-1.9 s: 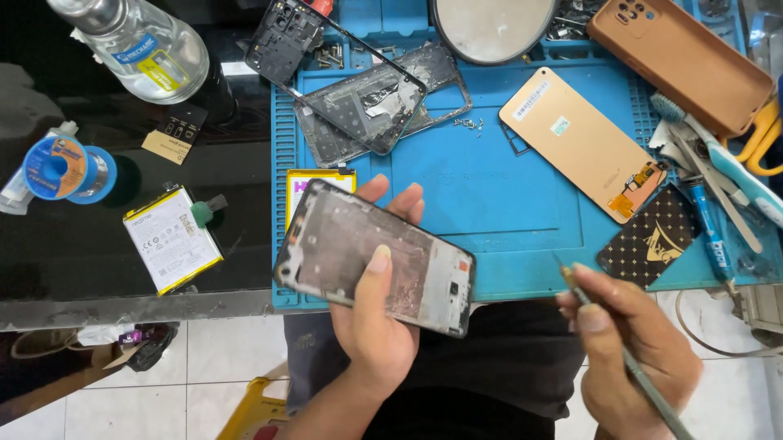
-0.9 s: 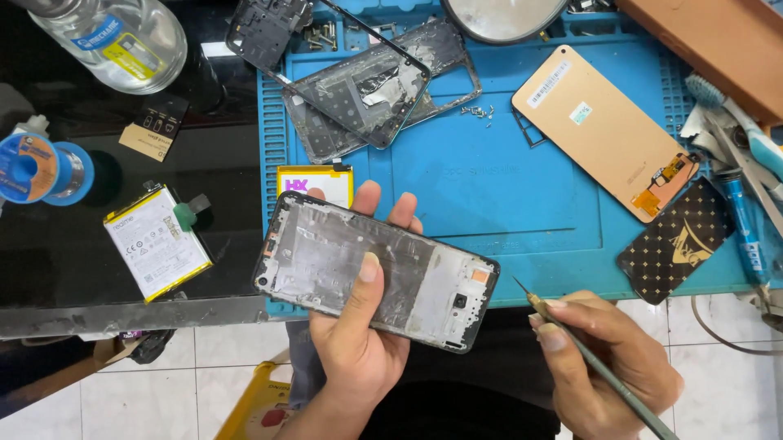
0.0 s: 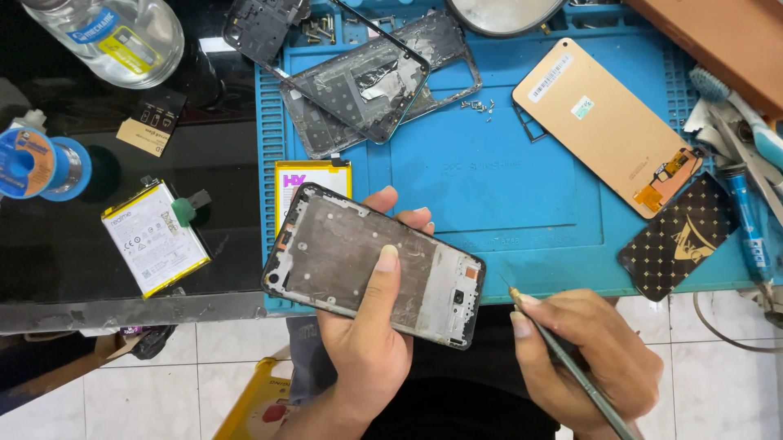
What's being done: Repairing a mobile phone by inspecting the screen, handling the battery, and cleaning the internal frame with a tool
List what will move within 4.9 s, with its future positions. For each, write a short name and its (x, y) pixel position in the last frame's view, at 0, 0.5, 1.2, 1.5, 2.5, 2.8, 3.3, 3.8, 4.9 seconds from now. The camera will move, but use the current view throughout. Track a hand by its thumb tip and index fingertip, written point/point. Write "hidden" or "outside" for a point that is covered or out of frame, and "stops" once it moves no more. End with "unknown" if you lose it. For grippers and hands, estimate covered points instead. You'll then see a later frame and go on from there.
phone midframe with gray metal interior: (373, 266) (380, 264) (387, 293) (396, 323) (381, 270) stops
green-handled precision knife: (571, 367) (574, 365) (573, 364) (553, 370) (550, 367) (541, 370) (564, 362) (556, 360) (551, 367)
left hand: (388, 253)/(381, 204) (400, 249)/(301, 184) (406, 280)/(282, 238) (418, 291)/(287, 265) (395, 257)/(296, 199) (401, 256)/(297, 204) (398, 256)/(302, 206) (399, 252)/(306, 195) (401, 248)/(309, 193)
right hand: (524, 308)/(531, 300) (518, 305)/(526, 303) (520, 307)/(525, 304) (513, 313)/(520, 315) (509, 312)/(512, 315) (502, 312)/(505, 304) (510, 311)/(519, 298) (505, 321)/(509, 308) (516, 309)/(516, 303)

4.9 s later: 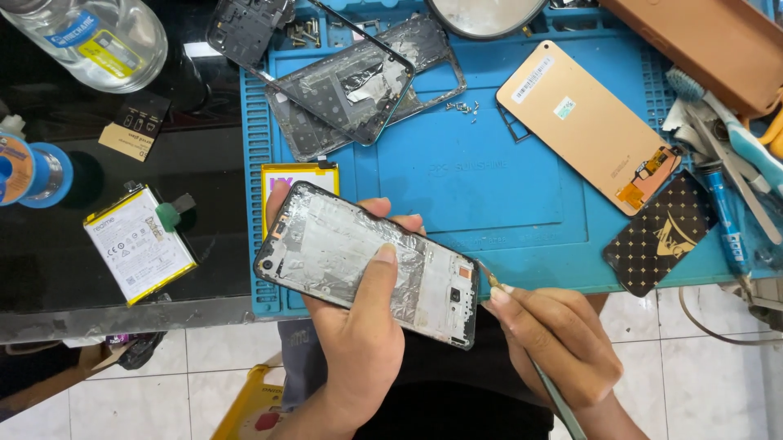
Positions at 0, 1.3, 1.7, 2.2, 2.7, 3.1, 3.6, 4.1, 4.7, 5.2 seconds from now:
phone midframe with gray metal interior: (367, 265) (362, 267) (362, 272) (363, 267) (367, 250) (368, 226) (366, 221) (371, 222) (376, 224) (379, 226)
green-handled precision knife: (536, 363) (559, 350) (543, 351) (537, 350) (541, 329) (548, 300) (538, 290) (553, 297) (553, 252) (543, 247)
left hand: (386, 248)/(293, 194) (380, 252)/(290, 199) (378, 258)/(284, 210) (379, 251)/(286, 204) (383, 237)/(272, 193) (380, 208)/(278, 171) (380, 205)/(276, 168) (382, 200)/(279, 164) (388, 201)/(288, 147) (388, 201)/(291, 151)
right hand: (501, 306)/(501, 300) (503, 304)/(511, 295) (489, 296)/(501, 291) (496, 295)/(500, 294) (495, 276)/(505, 270) (501, 248)/(501, 234) (497, 245)/(499, 230) (503, 248)/(508, 239) (495, 220)/(501, 195) (503, 220)/(501, 213)

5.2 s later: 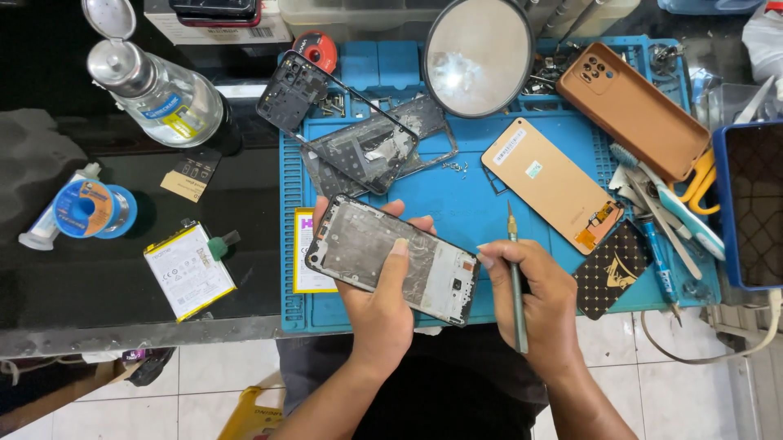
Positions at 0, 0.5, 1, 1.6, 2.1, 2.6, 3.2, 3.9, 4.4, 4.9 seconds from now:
phone midframe with gray metal interior: (391, 260) (385, 259) (385, 260) (384, 260) (395, 277) (385, 261) (415, 260) stops
green-handled precision knife: (516, 279) (536, 282) (520, 286) (521, 285) (492, 278) (522, 293) (567, 315) (571, 362) (555, 359) (544, 366)
left hand: (399, 242)/(325, 201) (390, 239)/(313, 201) (391, 245)/(316, 203) (390, 245)/(312, 205) (410, 268)/(331, 240) (392, 248)/(321, 212) (416, 236)/(346, 176) (415, 236)/(373, 192) (411, 235)/(369, 194) (410, 237)/(366, 196)
right hand: (486, 257)/(485, 251) (499, 262)/(498, 248) (479, 260)/(484, 237) (484, 262)/(488, 234) (472, 255)/(472, 235) (489, 269)/(495, 243) (521, 289)/(537, 283) (517, 335)/(529, 326) (507, 327)/(514, 321) (505, 329)/(504, 324)

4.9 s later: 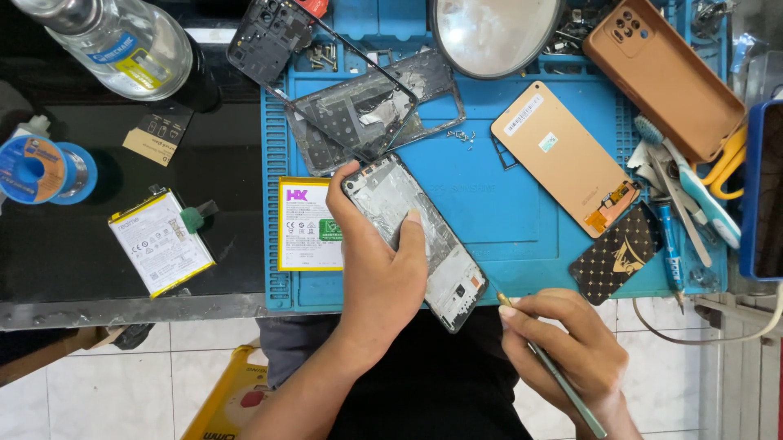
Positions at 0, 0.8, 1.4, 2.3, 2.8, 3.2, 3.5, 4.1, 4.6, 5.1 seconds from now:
green-handled precision knife: (546, 359) (543, 357) (549, 353) (547, 353) (543, 343) (543, 342) (544, 340) (558, 334) (556, 329) (554, 329)
right hand: (507, 319)/(506, 314) (503, 316)/(504, 314) (505, 313)/(508, 308) (507, 313)/(505, 309) (502, 304)/(500, 300) (503, 309)/(503, 301) (504, 307)/(505, 301) (506, 302)/(518, 295) stops

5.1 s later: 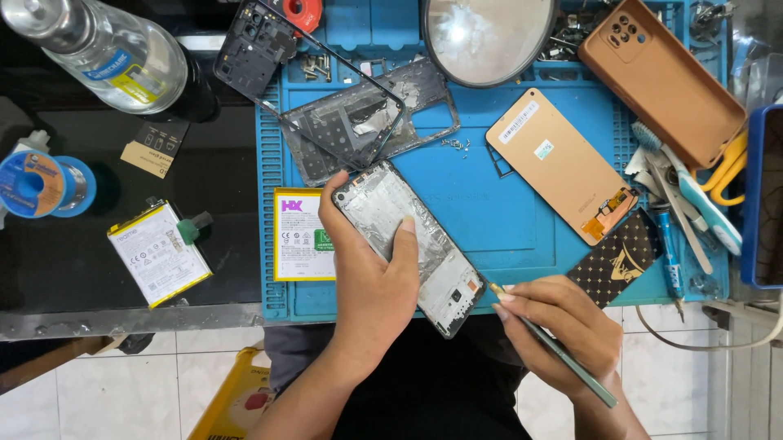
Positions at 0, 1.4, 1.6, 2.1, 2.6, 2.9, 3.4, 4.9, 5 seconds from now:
green-handled precision knife: (547, 341) (545, 354) (543, 354) (540, 351) (548, 356) (541, 353) (548, 363) (543, 351) (555, 352)
right hand: (497, 309)/(508, 303) (495, 318)/(507, 317) (496, 318)/(506, 317) (492, 314)/(502, 313) (496, 316)/(513, 325) (493, 317)/(504, 321) (499, 324)/(511, 328) (496, 317)/(507, 317) (504, 321)/(514, 316)

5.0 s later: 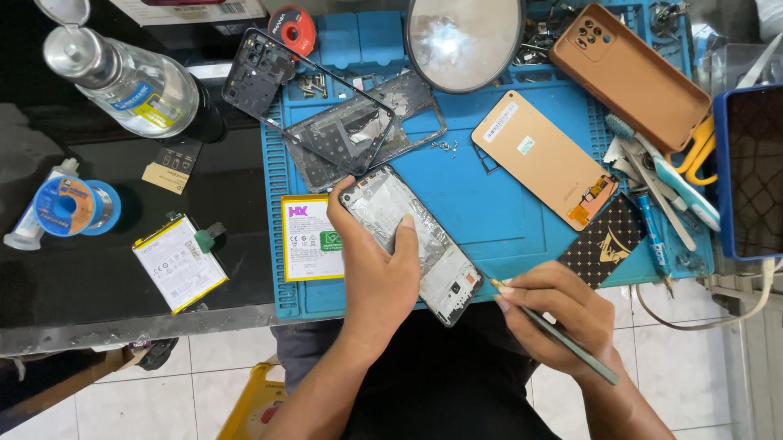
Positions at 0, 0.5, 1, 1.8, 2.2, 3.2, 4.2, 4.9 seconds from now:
green-handled precision knife: (548, 328) (547, 329) (547, 330) (537, 334) (539, 345) (538, 334) (532, 325) (530, 329)
right hand: (499, 303)/(508, 297) (499, 301)/(512, 300) (498, 301)/(511, 300) (490, 304)/(502, 300) (496, 308)/(502, 306) (493, 303)/(505, 303) (486, 294)/(497, 293) (487, 301)/(497, 299)

